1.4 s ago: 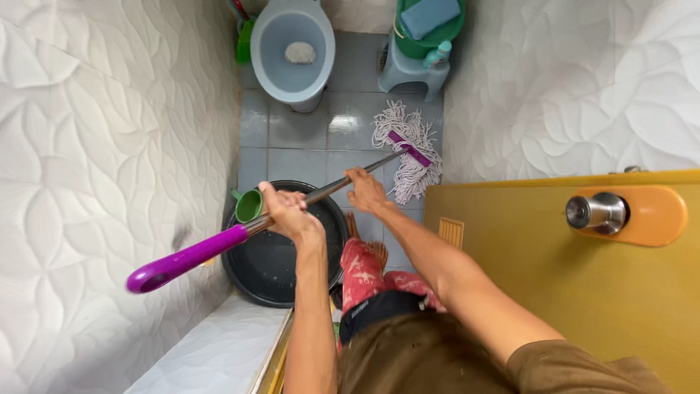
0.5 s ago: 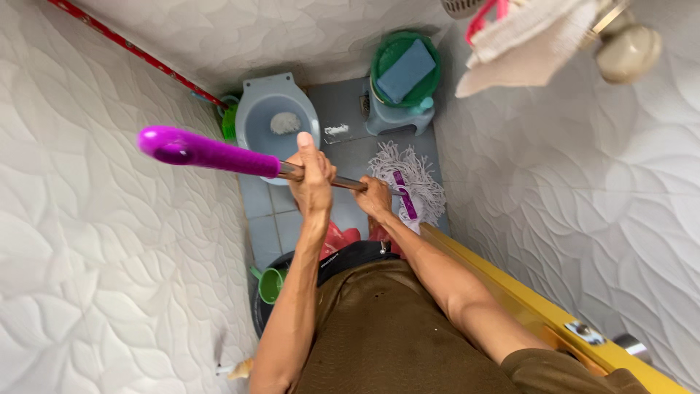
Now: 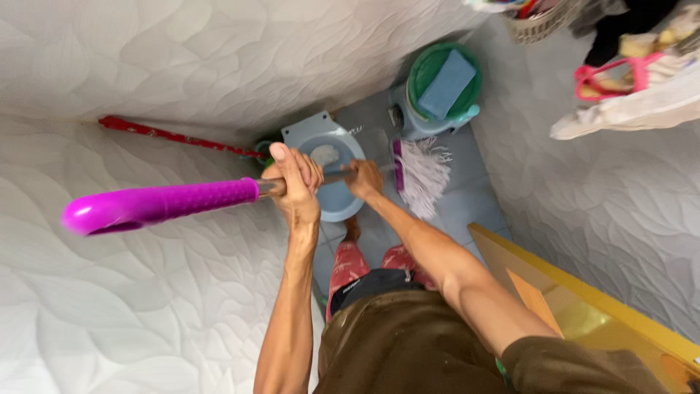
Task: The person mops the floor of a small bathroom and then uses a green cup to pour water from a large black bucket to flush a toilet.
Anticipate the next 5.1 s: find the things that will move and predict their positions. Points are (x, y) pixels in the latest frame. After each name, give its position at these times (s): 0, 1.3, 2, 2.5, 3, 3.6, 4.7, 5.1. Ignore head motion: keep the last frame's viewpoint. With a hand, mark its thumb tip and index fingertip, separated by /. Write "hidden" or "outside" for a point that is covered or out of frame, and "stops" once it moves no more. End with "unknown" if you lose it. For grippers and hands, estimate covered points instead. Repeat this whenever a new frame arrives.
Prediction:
string mop with purple grip: (331, 177) (442, 264) (531, 251) (528, 249) (525, 230) (400, 190) (357, 209) (422, 225)
left hand: (278, 148)/(303, 182) (450, 301)/(447, 309) (571, 231)/(557, 257) (553, 232)/(549, 254) (580, 213)/(557, 240) (404, 199)/(404, 216) (323, 224)/(349, 229) (411, 261)/(437, 251)
right hand: (349, 175)/(344, 167) (433, 243)/(435, 233) (509, 259)/(509, 254) (509, 250)/(519, 242) (497, 225)/(501, 221) (386, 180)/(390, 170) (359, 195)/(352, 186) (405, 208)/(403, 193)

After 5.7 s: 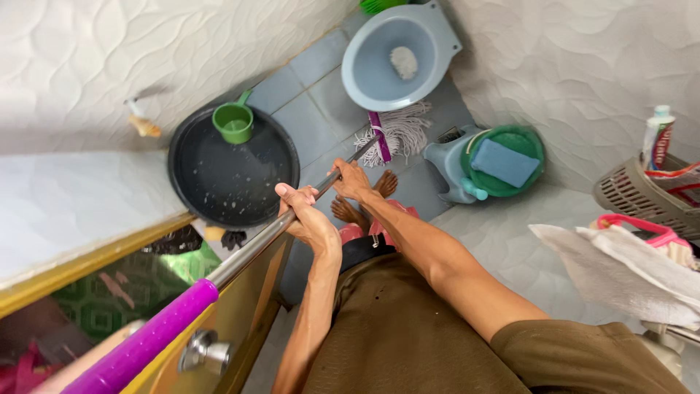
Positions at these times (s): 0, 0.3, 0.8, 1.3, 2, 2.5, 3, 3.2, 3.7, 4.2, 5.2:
string mop with purple grip: (324, 186) (278, 197) (204, 166) (157, 103) (239, 101) (164, 91) (213, 81) (224, 72) (192, 73) (190, 146) (224, 158)
left hand: (278, 188)/(305, 202) (211, 206)/(244, 210) (86, 191)/(142, 200) (16, 110)/(85, 129) (190, 97)/(219, 105) (60, 97)/(108, 104) (153, 86)/(170, 83) (151, 85)/(177, 90) (92, 58)/(140, 74) (94, 145)/(140, 155) (188, 154)/(213, 166)
right hand: (326, 175)/(334, 168) (285, 194)/(294, 186) (245, 163)/(237, 158) (206, 102)/(208, 100) (256, 98)/(252, 93) (193, 97)/(201, 96) (249, 74)/(245, 68) (268, 69)/(257, 51) (228, 82)/(220, 80) (224, 154)/(220, 148) (241, 163)/(238, 173)

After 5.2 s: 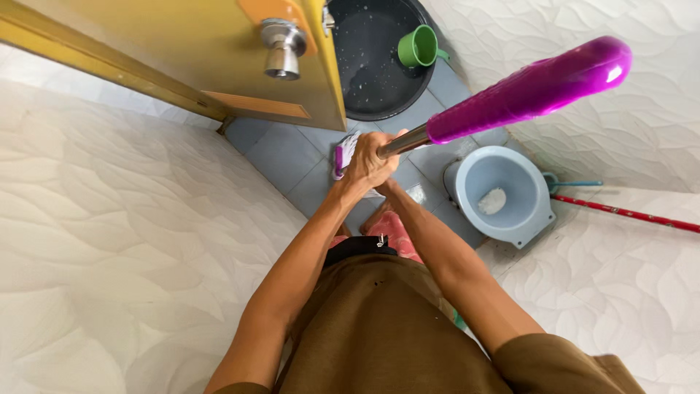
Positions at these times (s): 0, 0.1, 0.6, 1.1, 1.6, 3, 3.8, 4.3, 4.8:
string mop with purple grip: (389, 149) (390, 150) (438, 195) (428, 248) (352, 206) (311, 208) (428, 228) (350, 213) (371, 177)
left hand: (405, 137)/(393, 157) (401, 140)/(388, 157) (421, 189)/(410, 196) (404, 236)/(389, 241) (333, 199)/(329, 202) (296, 209)/(294, 207) (441, 214)/(422, 222) (346, 204)/(338, 209) (371, 168)/(366, 173)
right hand: (376, 151)/(363, 150) (375, 158)/(366, 156) (604, 168)/(571, 177) (578, 250)/(562, 273) (441, 197)/(440, 217) (378, 196)/(379, 217) (593, 226)/(571, 250) (456, 197)/(443, 219) (478, 142)/(479, 185)

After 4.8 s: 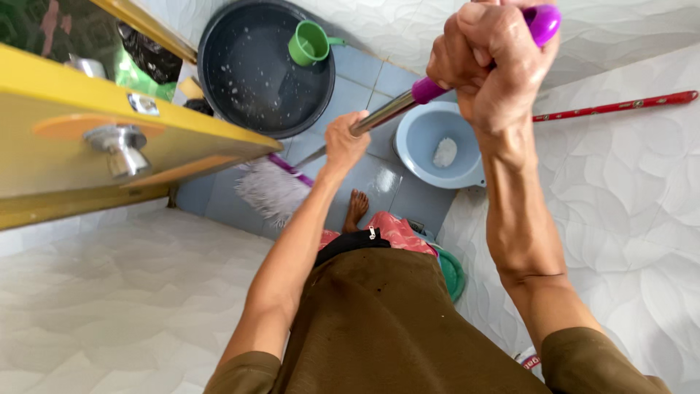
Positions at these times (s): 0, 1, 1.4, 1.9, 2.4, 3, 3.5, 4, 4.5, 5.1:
string mop with purple grip: (372, 121) (425, 86) (411, 53) (453, 12) (455, 56) (546, 165) (532, 235) (461, 214) (434, 240) (436, 152)
left hand: (366, 120)/(363, 127) (420, 105)/(410, 89) (415, 80)/(411, 63) (440, 27)/(432, 33) (448, 70)/(445, 66) (536, 181)/(539, 169) (501, 242)/(512, 231) (441, 248)/(447, 237) (413, 253)/(421, 248) (425, 169)/(431, 151)
right hand: (485, 10)/(497, 66) (402, 68)/(414, 86) (390, 31)/(405, 58) outside/(443, 8) (441, 24)/(447, 53) (548, 158)/(556, 183) (558, 224)/(537, 245) (468, 212)/(468, 226) (439, 234)/(423, 253) (445, 131)/(436, 172)

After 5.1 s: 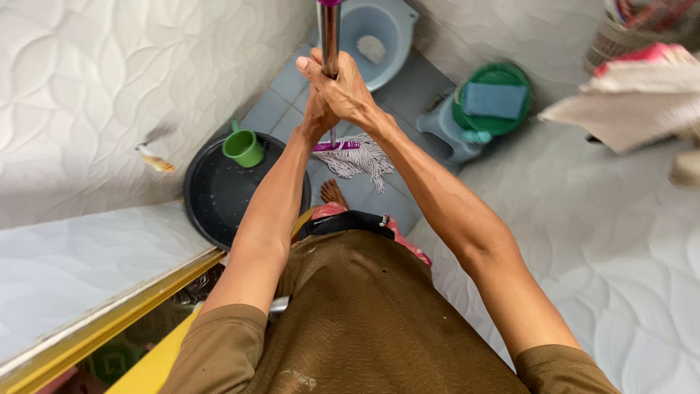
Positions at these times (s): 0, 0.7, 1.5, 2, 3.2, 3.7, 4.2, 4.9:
string mop with purple grip: (330, 70) (242, 97) (273, 134) (288, 173) (411, 7) (405, 7) (409, 9) (412, 15)
left hand: (352, 84)/(340, 73) (312, 94)/(317, 112) (325, 83)/(314, 108) (370, 93)/(360, 116) (410, 18)/(404, 29) outside outside/(409, 7) outside/(413, 9)
right hand: (299, 59)/(334, 77) (229, 102)/(237, 87) (333, 133)/(336, 124) (318, 168)/(311, 156) outside outside outside outside

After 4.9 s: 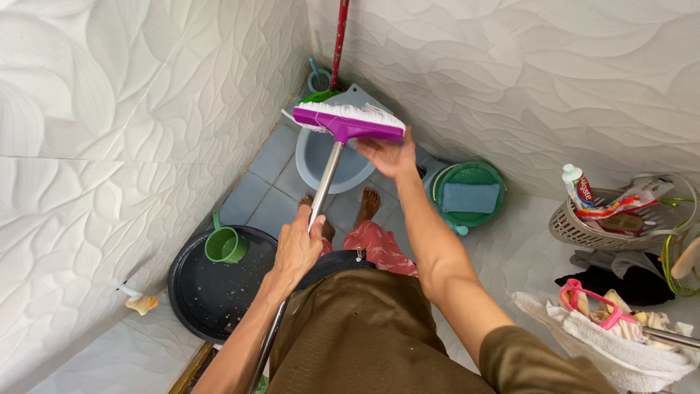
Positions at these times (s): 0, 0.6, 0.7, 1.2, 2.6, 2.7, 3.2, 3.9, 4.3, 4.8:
string mop with purple grip: (323, 195) (325, 207) (327, 204) (377, 183) (378, 157) (375, 159) (386, 169) (437, 173) (448, 180) (373, 166)
left hand: (321, 218)/(312, 221) (312, 225)/(313, 236) (302, 216)/(309, 234) (350, 68)/(362, 114) (399, 65)/(395, 56) (399, 68)/(393, 53) (372, 57)/(358, 85) (419, 85)/(461, 104) (468, 117)/(467, 117) (405, 93)/(398, 92)
right hand: (410, 129)/(371, 135) (402, 104)/(386, 91) (405, 112)/(381, 97) (432, 138)/(393, 111) (355, 126)/(364, 129) (353, 130)/(365, 144) (396, 131)/(378, 128) (477, 145)/(440, 80) (455, 167)/(418, 152) (356, 129)/(360, 136)

